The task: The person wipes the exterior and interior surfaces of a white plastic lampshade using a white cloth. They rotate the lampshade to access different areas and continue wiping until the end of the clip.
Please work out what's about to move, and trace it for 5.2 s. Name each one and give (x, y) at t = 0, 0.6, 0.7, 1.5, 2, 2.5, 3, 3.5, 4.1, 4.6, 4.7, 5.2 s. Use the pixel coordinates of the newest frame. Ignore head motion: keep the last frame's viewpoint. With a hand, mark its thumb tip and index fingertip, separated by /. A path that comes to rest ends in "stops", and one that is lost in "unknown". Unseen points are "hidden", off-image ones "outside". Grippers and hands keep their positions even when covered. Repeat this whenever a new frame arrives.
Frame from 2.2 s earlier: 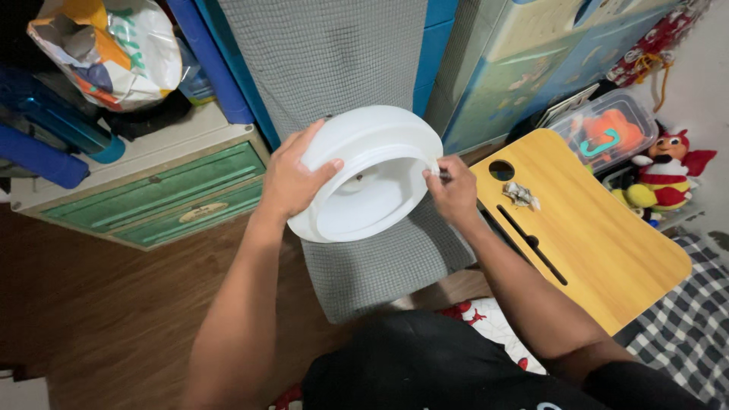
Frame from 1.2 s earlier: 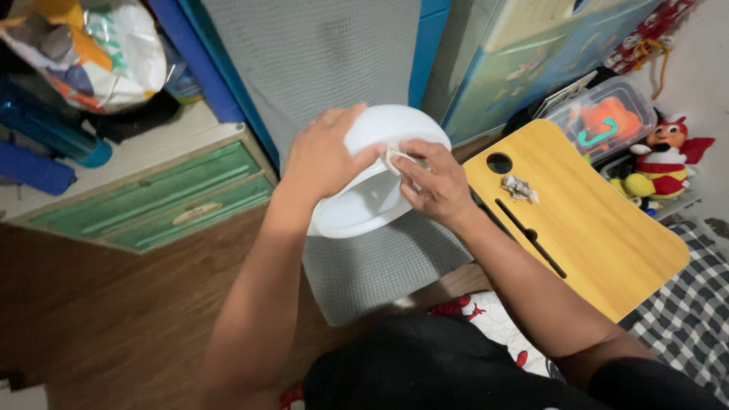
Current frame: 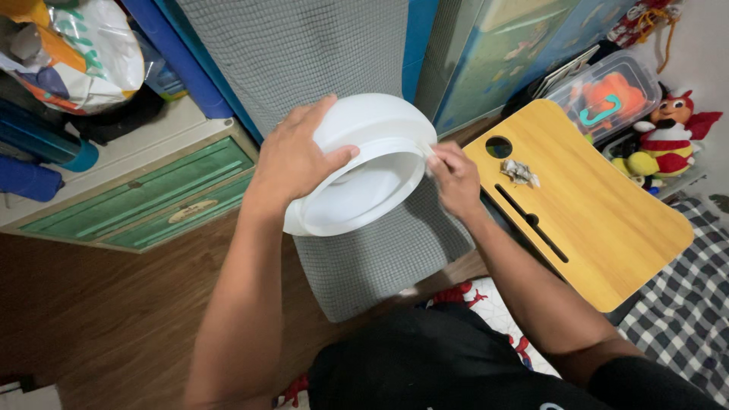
white plastic lampshade: (360, 165) (358, 167) (357, 166) (360, 167) (351, 169) (349, 169) (350, 171) (348, 174) (349, 175) (374, 157) (377, 160) (372, 167)
white wiping cloth: (427, 151) (426, 153) (418, 145) (383, 138) (408, 111) (405, 100) (320, 125) (433, 125) (407, 161) (404, 144) (405, 155) (405, 176)
left hand: (356, 153)/(329, 97) (355, 152)/(329, 99) (353, 152)/(329, 100) (357, 152)/(332, 100) (352, 151)/(323, 99) (344, 156)/(317, 103) (341, 156)/(314, 102) (333, 168)/(306, 115) (338, 169)/(311, 115) (337, 175)/(313, 120) (339, 180)/(318, 123) (370, 151)/(351, 103)
right hand: (429, 158)/(423, 154) (429, 153)/(420, 145) (419, 150)/(411, 140) (392, 147)/(385, 136) (410, 123)/(412, 111) (409, 109)/(408, 102) (347, 147)/(332, 134) (443, 118)/(439, 108) (401, 166)/(401, 147) (418, 151)/(414, 149) (417, 157)/(406, 151) (405, 180)/(404, 160)

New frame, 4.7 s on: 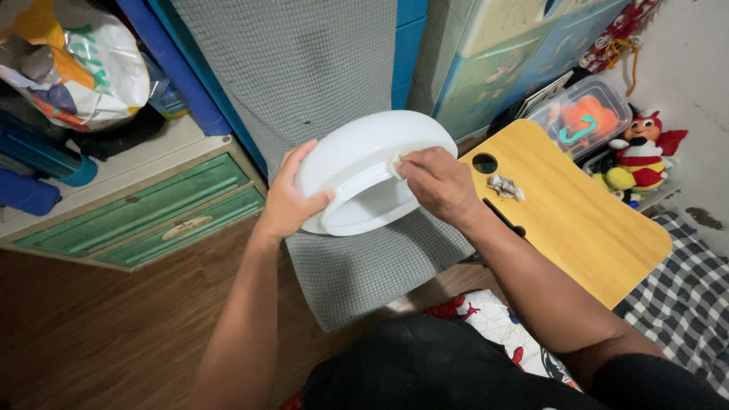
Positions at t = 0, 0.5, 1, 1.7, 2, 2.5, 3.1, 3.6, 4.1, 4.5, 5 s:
white plastic lampshade: (371, 172) (366, 178) (357, 174) (357, 176) (358, 178) (354, 178) (341, 176) (367, 218) stops
white wiping cloth: (398, 166) (398, 186) (405, 162) (398, 163) (379, 172) (419, 184) (405, 161) (403, 165) (361, 214) (352, 202) (365, 210)
left hand: (335, 192)/(315, 138) (364, 163)/(345, 119) (346, 167)/(321, 119) (350, 171)/(323, 123) (351, 175)/(325, 125) (338, 171)/(310, 123) (311, 153)/(287, 116) (303, 189)/(309, 190) (314, 193)/(300, 174) (311, 195)/(305, 177) (313, 196)/(308, 175)
right hand: (409, 169)/(398, 162) (397, 190)/(397, 171) (408, 169)/(405, 158) (400, 171)/(398, 161) (386, 178)/(376, 170) (409, 196)/(413, 168) (403, 164)/(408, 158) (402, 171)/(398, 163) (380, 219)/(362, 219) (364, 204)/(362, 205) (366, 207)/(362, 206)

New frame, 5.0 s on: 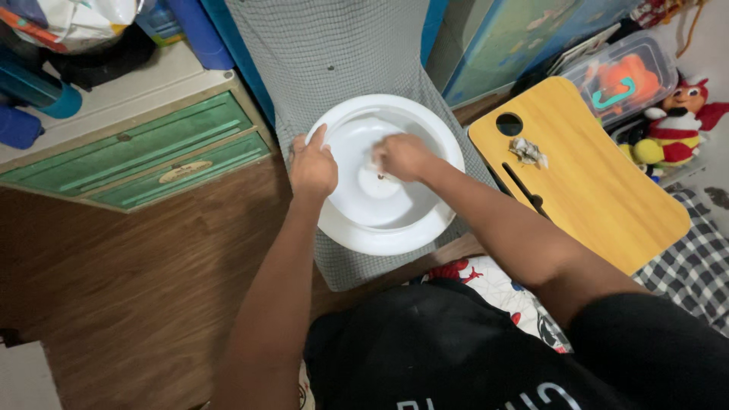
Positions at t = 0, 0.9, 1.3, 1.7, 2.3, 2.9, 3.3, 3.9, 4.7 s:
white wiping cloth: (382, 169) (388, 185) (373, 165) (388, 176) (382, 172) (374, 178) (388, 176) (374, 146) (366, 138)
right hand: (383, 166)/(379, 165) (389, 187)/(378, 178) (374, 162)/(379, 158) (395, 180)/(385, 173) (385, 189)/(375, 184) (374, 200)/(377, 199) (395, 171)/(392, 173) (373, 158)/(378, 149) (375, 143)/(376, 142)

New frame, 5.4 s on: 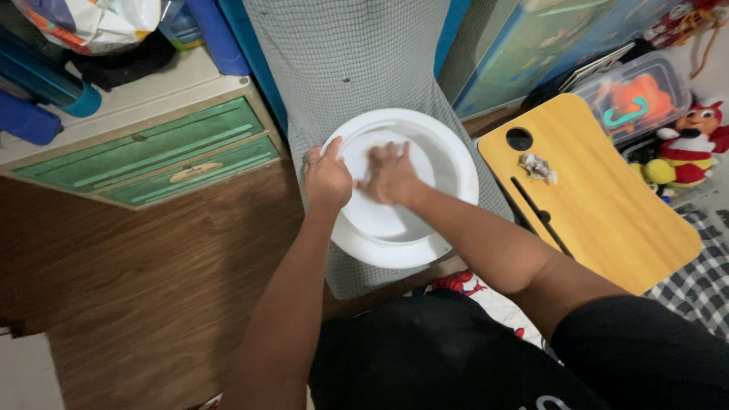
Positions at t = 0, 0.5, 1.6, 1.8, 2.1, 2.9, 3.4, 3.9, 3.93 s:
white wiping cloth: (385, 153) (402, 164) (399, 145) (398, 142) (421, 156) (389, 141) (408, 201) hidden hidden
right hand: (356, 182)/(369, 153) (376, 183)/(398, 168) (336, 207)/(336, 167) (362, 177)/(385, 143) (380, 176)/(410, 151) (367, 172)/(381, 144) (421, 209)/(421, 208) (359, 228)/(347, 224) (356, 224)/(346, 218)

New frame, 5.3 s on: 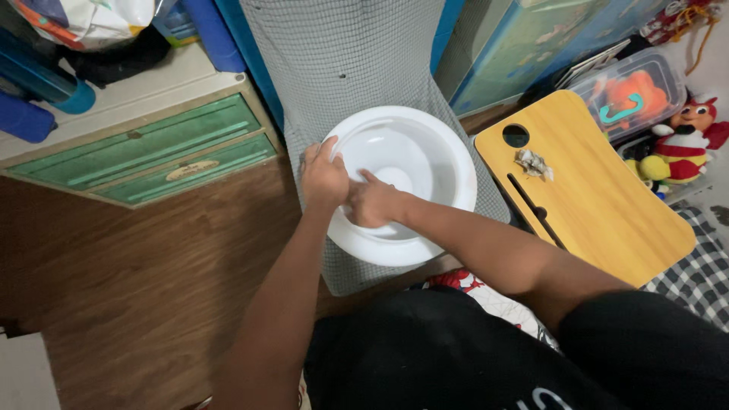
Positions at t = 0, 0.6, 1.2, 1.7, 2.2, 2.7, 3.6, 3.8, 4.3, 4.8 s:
white wiping cloth: hidden (408, 146) (372, 156) (357, 167) (373, 144) (360, 177) hidden hidden hidden (404, 157)
left hand: (339, 156)/(333, 136) (341, 161)/(336, 143) (340, 161)/(335, 142) (340, 160)/(333, 140) (341, 158)/(336, 138) (346, 167)/(336, 137) (338, 171)/(329, 140) (341, 166)/(334, 146) (336, 163)/(330, 139) (333, 163)/(329, 137)
right hand: (350, 214)/(338, 197) (375, 171)/(401, 156) (352, 194)/(366, 160) (345, 198)/(355, 171) (353, 181)/(365, 162) (358, 207)/(350, 172) (360, 209)/(352, 174) (351, 212)/(340, 195) (385, 240)/(364, 224) (408, 185)/(413, 179)

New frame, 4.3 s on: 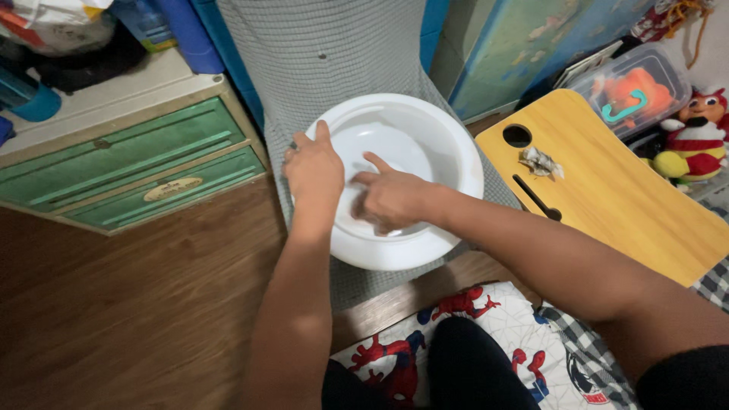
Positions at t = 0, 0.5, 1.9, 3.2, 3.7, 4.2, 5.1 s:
white wiping cloth: hidden (402, 144) (377, 139) (380, 140) (392, 100) (413, 186) (433, 169)
left hand: (326, 151)/(319, 126) (323, 152)/(317, 124) (323, 147)/(316, 122) (338, 146)/(349, 132) (386, 106)/(379, 101) (405, 181)/(393, 164) (439, 213)/(432, 183)
right hand: (386, 236)/(361, 220) (409, 174)/(414, 170) (400, 168)/(378, 149) (431, 143)/(434, 141) (451, 132)/(452, 128) (462, 129)/(465, 125) (482, 127)/(483, 124)

